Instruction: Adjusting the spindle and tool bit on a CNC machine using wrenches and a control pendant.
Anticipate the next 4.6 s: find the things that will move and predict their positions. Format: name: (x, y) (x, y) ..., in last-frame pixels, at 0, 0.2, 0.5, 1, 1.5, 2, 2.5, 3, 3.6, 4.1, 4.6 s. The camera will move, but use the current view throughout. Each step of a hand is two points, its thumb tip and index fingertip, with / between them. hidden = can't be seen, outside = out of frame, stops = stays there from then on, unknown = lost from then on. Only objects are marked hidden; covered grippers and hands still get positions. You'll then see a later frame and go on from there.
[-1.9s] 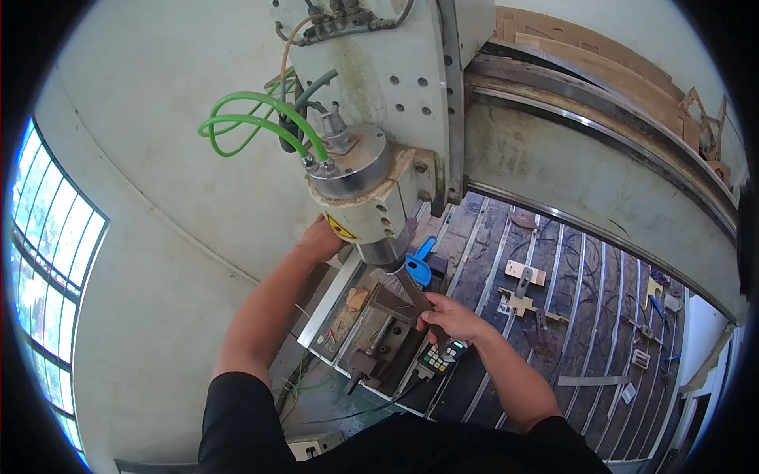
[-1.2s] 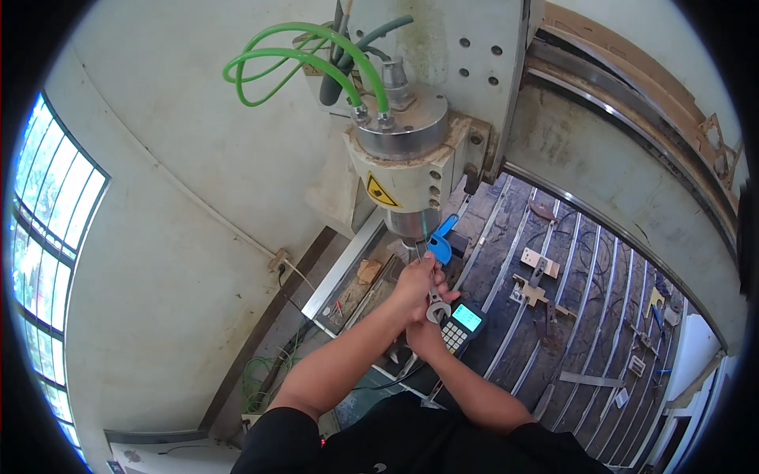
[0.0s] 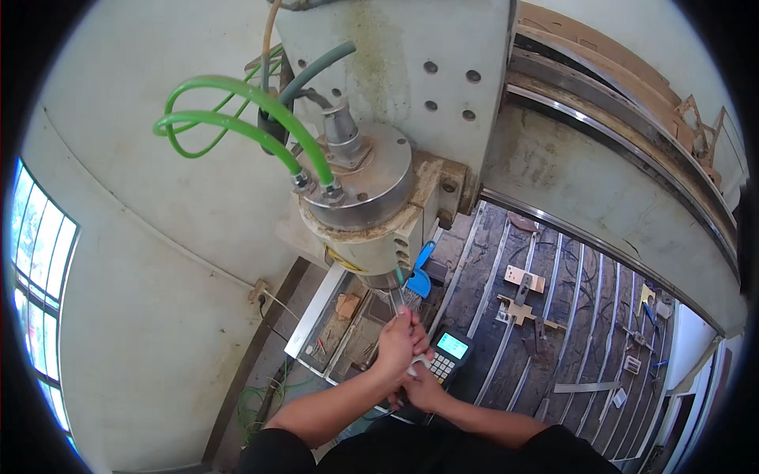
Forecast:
silver double open-end wrench: (407, 332) (425, 316) (419, 314) (330, 313) (345, 318) (354, 327) (384, 326) (419, 318) (417, 317) (343, 316) (339, 306)
large rusty wrench: (379, 330) (377, 334) (392, 336) (424, 328) (427, 319) (434, 316) (412, 326) (379, 337) (453, 382) (533, 394) (533, 394)
left hand: (408, 306)/(419, 322) (418, 289)/(433, 301) (415, 288)/(424, 302) (355, 294)/(349, 310) (360, 297)/(359, 315) (363, 311)/(364, 329) (384, 315)/(393, 331) (417, 297)/(429, 309) (414, 293)/(425, 304) (355, 301)/(352, 317) (348, 304)/(341, 318)
right hand: (395, 375)/(396, 369) (361, 365)/(363, 363) (386, 376)/(385, 365) (435, 344)/(424, 340) (437, 340)/(427, 330) (445, 346)/(445, 351) (417, 361)/(418, 366) (361, 362)/(363, 362) (469, 404)/(470, 389) (484, 378)/(495, 357) (370, 289)/(364, 262)

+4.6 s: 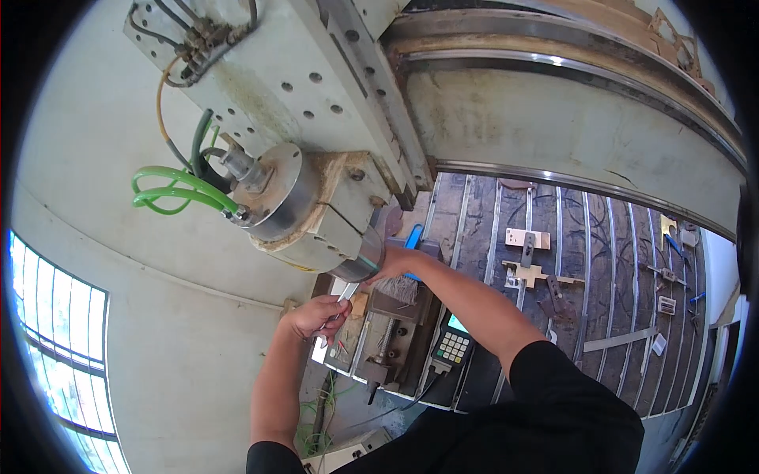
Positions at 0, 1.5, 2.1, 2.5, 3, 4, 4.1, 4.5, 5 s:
silver double open-end wrench: (338, 306) (354, 309) (357, 308) (360, 313) (363, 313) (369, 315) (373, 316) (419, 359) (525, 398)
black collet nut: hidden hidden hidden hidden hidden (419, 286) (430, 301) (463, 340) (501, 364)
left hand: (346, 302)/(343, 317) (366, 302)/(369, 317) (366, 303)/(370, 317) (369, 301)/(374, 315) (372, 302)/(377, 316) (372, 306)/(378, 319) (374, 311)/(381, 323) (423, 375)/(423, 365) (376, 365)/(374, 353)
right hand: (366, 284)/(358, 259) (376, 275)/(375, 249) (369, 269)/(369, 247) (370, 269)/(371, 243) (370, 277)/(370, 248) (408, 293)/(414, 287) (420, 304)/(425, 300) (473, 337)/(473, 330) (515, 362)/(519, 364)

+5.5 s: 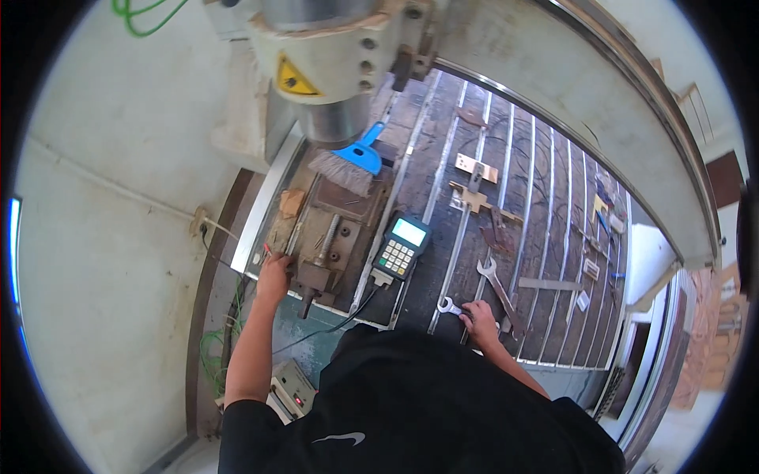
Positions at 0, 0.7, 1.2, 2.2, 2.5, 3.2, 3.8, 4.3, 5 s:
silver double open-end wrench: (467, 316) (470, 315) (470, 315) (470, 315) (470, 315) (470, 315) (463, 317) (458, 319) (479, 306)
wooden-handled file: (511, 306) (511, 306) (511, 306) (502, 303) (505, 296) (552, 283) (469, 340) (410, 210) (402, 186)
black collet nut: (442, 284) (422, 291) (467, 285) stops
small metal collet: hidden (407, 287) (375, 287) (414, 311) (417, 307) (446, 300) hidden hidden hidden
left hand: (287, 273)/(292, 260) (405, 303)/(414, 299) (384, 288)/(385, 282) (426, 313)/(426, 309) (428, 310)/(428, 306) (455, 305)/(458, 297) (459, 329)/(488, 320) (405, 208)/(429, 191) (396, 188)/(420, 169)
right hand: (462, 317)/(465, 306) (413, 306)/(411, 283) (460, 293)/(467, 278) (503, 307)/(513, 303) (500, 297)/(508, 301) (546, 283)/(556, 279) (475, 314)/(472, 303) (472, 337)/(478, 328) (474, 314)/(477, 302)

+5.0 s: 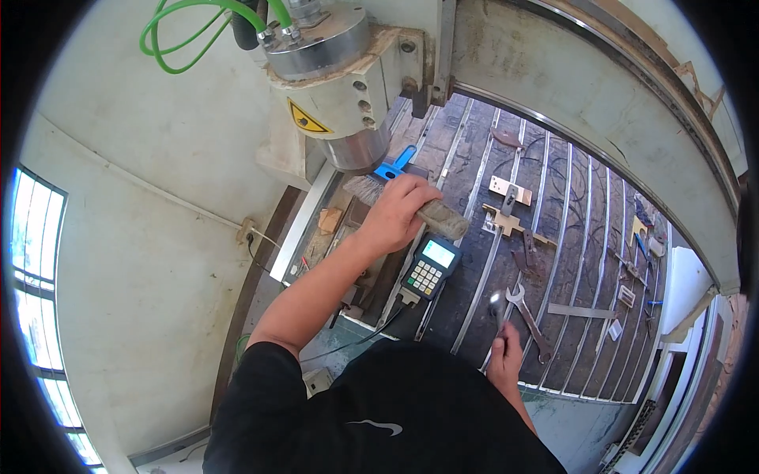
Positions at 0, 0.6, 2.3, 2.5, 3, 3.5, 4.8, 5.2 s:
silver double open-end wrench: (499, 332) (475, 272) (522, 293) (514, 312) (513, 364) (509, 354) (531, 337) (540, 335)
wooden-handled file: (427, 210) (423, 205) (464, 269) (488, 325) (492, 350) (492, 350) (491, 353) (494, 356)
left hand: (418, 213)/(438, 195) (418, 206)/(430, 190) (440, 260)/(461, 248) (482, 332)/(498, 324) (359, 222)/(359, 215) (365, 220)/(366, 217) (479, 358)/(495, 348) (494, 362)/(504, 356)
right hand: (494, 338)/(500, 327) (475, 291)/(488, 266) (499, 309)/(515, 289) (505, 332)/(499, 325) (498, 374)/(509, 368) (498, 372)/(509, 364) (521, 348)/(526, 351) (525, 349)/(530, 351)

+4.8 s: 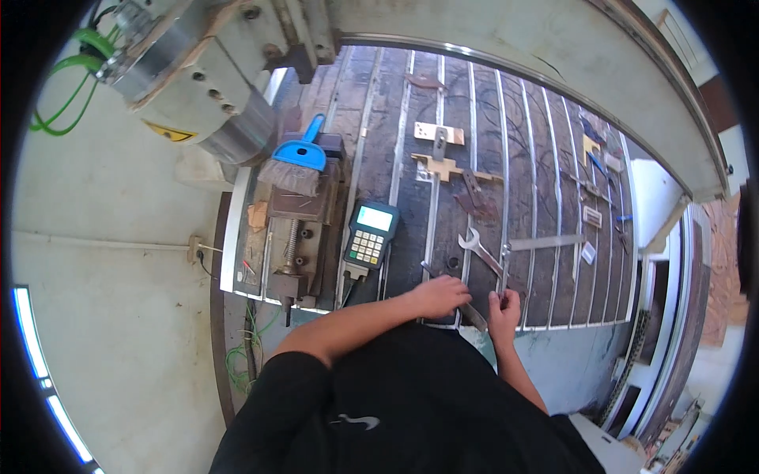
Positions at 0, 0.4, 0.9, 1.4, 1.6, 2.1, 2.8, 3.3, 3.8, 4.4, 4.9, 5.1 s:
silver double open-end wrench: (500, 281) (507, 279) (489, 233) (443, 231) (435, 235) (435, 232) (398, 227) (478, 253) (486, 294) (497, 288) (497, 265) (493, 279)
wooden-handled file: (463, 307) (467, 308) (378, 197) (362, 194) (362, 191) (363, 189) (347, 176) (452, 261) (476, 283) stops
left hand: (451, 314)/(465, 301) (467, 315)/(476, 307) (382, 208)/(374, 198) (372, 196)/(354, 187) (366, 194)/(353, 183) (363, 195)/(353, 182) (347, 190)/(340, 174) (433, 276)/(437, 258) (471, 301)/(477, 293) (424, 342)/(426, 326) (325, 383)/(322, 377) (298, 378)/(297, 376)
right hand: (492, 294)/(498, 296) (496, 296)/(501, 297) (481, 267)/(489, 234) (440, 259)/(456, 219) (434, 260)/(450, 219) (434, 257)/(450, 216) (417, 247)/(413, 225) (478, 276)/(478, 250) (483, 319)/(489, 302) (501, 293)/(510, 285) (504, 285)/(514, 272) (444, 340)/(451, 328)

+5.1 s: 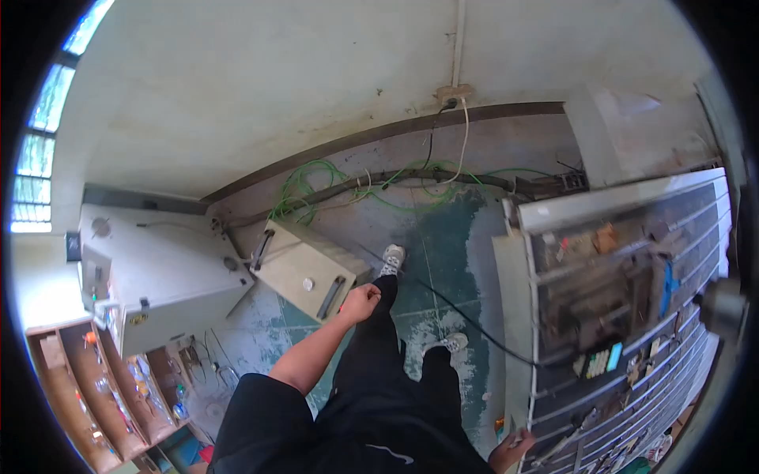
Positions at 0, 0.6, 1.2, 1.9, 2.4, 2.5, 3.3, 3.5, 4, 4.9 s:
blue hand brush: (665, 284) (665, 284) (665, 284) (665, 284) (665, 284) (665, 284) (653, 281) (659, 278) (661, 336) (584, 447)
small metal collet: hidden hidden hidden hidden (463, 343) (483, 339) (568, 305) (582, 291) (602, 306) (568, 376)
left hand: (381, 297)/(380, 293) (392, 216)/(390, 204) (387, 211)/(387, 205) (392, 229)/(388, 225) (465, 354)/(471, 340) (484, 352)/(492, 339) (576, 311)/(576, 307) (585, 297)/(587, 289) (606, 308)/(606, 299) (566, 382)/(572, 372)
right hand: (516, 439)/(523, 435) (467, 379)/(471, 380) (472, 421)/(473, 425) (422, 422)/(425, 421) (598, 361)/(603, 356) (630, 332)/(634, 329) (650, 283)/(650, 286) (647, 278)/(649, 279) (646, 342)/(643, 338) (559, 413)/(573, 409)

